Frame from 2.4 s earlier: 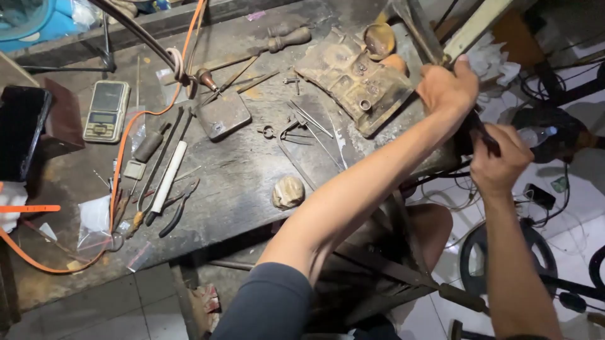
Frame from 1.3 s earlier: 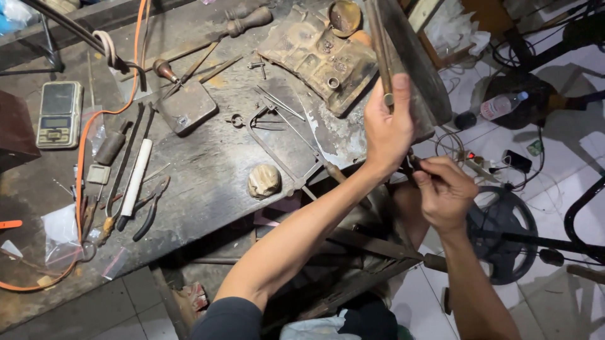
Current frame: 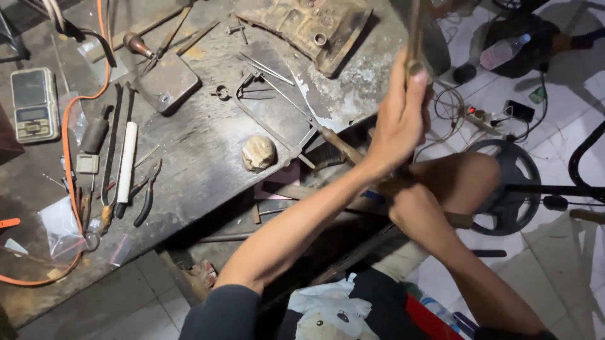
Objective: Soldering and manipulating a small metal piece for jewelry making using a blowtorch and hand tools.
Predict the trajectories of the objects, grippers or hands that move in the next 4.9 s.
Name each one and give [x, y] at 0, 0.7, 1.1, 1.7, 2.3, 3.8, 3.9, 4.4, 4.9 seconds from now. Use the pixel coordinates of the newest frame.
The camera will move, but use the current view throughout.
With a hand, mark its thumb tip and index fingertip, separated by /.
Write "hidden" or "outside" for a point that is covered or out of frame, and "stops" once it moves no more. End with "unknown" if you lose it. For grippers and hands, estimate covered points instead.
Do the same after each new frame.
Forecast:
metal blowtorch with yellow nozzle: [415, 42] [421, 41] [414, 66] [409, 114] [407, 121] [377, 106] [379, 106] [378, 105] [389, 105]
blue lighter: [376, 196] hidden hidden [424, 48] [381, 56] [332, 183] stops
left hand: [416, 73]/[410, 38] [425, 98]/[410, 65] [424, 118]/[425, 95] [414, 161]/[416, 144] [415, 167]/[416, 152] [397, 156]/[387, 138] [407, 161]/[386, 140] [363, 209]/[350, 210] [310, 200]/[308, 198]
right hand: [398, 207]/[403, 211] [383, 191]/[377, 173] [406, 231]/[409, 224] [417, 71]/[410, 50] [362, 52]/[370, 34] [394, 157]/[400, 136] [392, 159]/[401, 134] [395, 141]/[408, 111] [408, 138]/[414, 131]

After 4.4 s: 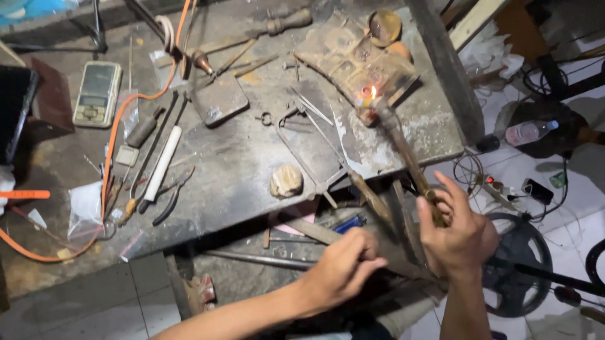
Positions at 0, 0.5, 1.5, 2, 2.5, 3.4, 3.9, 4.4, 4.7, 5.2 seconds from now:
left hand: [382, 262]/[368, 260] [328, 238]/[326, 237] [297, 236]/[329, 221] [300, 239]/[329, 221] [315, 247]/[310, 246] [248, 242]/[246, 240] [288, 268]/[303, 248] [286, 256]/[320, 233] [295, 242]/[315, 232] [302, 242]/[315, 232]
right hand: [422, 199]/[440, 175] [435, 199]/[440, 194] [425, 200]/[432, 194] stops

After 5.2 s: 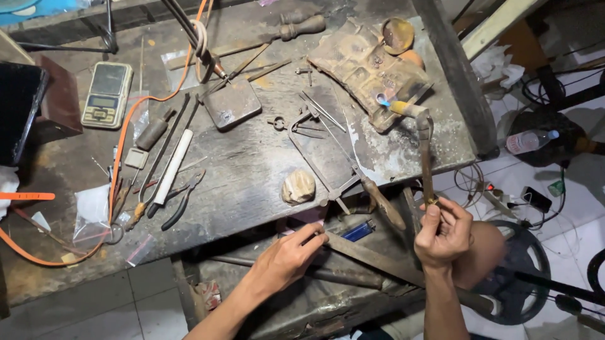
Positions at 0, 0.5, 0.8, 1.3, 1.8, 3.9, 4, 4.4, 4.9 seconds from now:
left hand: [312, 247]/[325, 237] [308, 242]/[320, 231] [307, 241]/[320, 232] [314, 239]/[319, 240] [328, 246]/[321, 242] unknown

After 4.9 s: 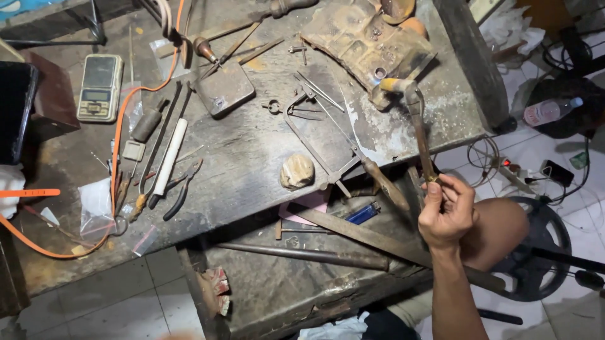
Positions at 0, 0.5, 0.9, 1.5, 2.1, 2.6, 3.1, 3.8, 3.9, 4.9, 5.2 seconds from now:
small square metal piece: hidden [300, 191] [299, 198] [311, 204] [316, 211] [316, 214] [316, 213] [300, 215] [300, 212] [309, 208] [297, 192]
left hand: [221, 331]/outside [297, 189]/[297, 182] [302, 199]/[301, 193] [306, 205]/[310, 200] [304, 208]/[324, 204] [303, 204]/[323, 210] [302, 202]/[323, 206] [295, 195]/[304, 218] [295, 194]/[304, 217] [297, 204]/[314, 200] [302, 199]/[296, 185]

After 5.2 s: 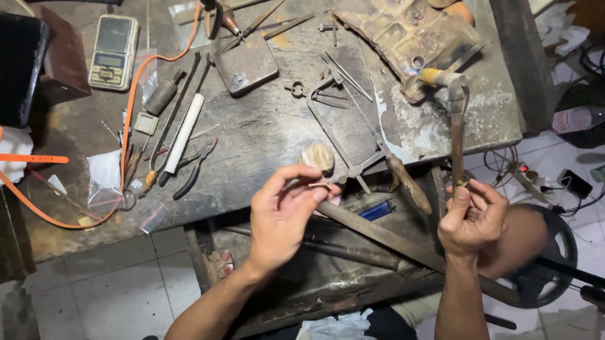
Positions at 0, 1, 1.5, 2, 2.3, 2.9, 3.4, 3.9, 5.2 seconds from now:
small square metal piece: [319, 184] [298, 172] [295, 170] [291, 155] [291, 155] [281, 157] stops
left hand: [325, 193]/[321, 177] [297, 177]/[277, 150] [294, 174]/[277, 149] [262, 163]/[242, 138] [292, 165]/[274, 130] [273, 156]/[272, 138] [278, 160]/[280, 144] [278, 162]/[280, 145] [278, 159]/[276, 139]

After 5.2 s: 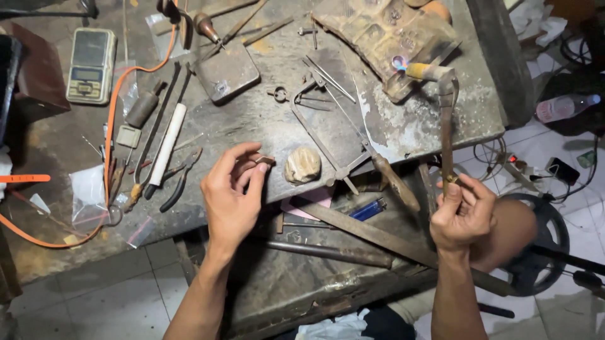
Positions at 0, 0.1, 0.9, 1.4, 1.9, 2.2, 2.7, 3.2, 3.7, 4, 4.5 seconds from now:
small square metal piece: [266, 160] [267, 159] [277, 164] [267, 158] [266, 157] [266, 158] [267, 156] [273, 171] [277, 175] [280, 176] [285, 178]
left hand: [263, 164]/[259, 144] [262, 163]/[262, 146] [275, 169]/[278, 156] [268, 167]/[267, 147] [265, 162]/[269, 148] [257, 159]/[259, 145] [270, 165]/[269, 150] [277, 174]/[280, 165] [282, 175]/[283, 169] stops

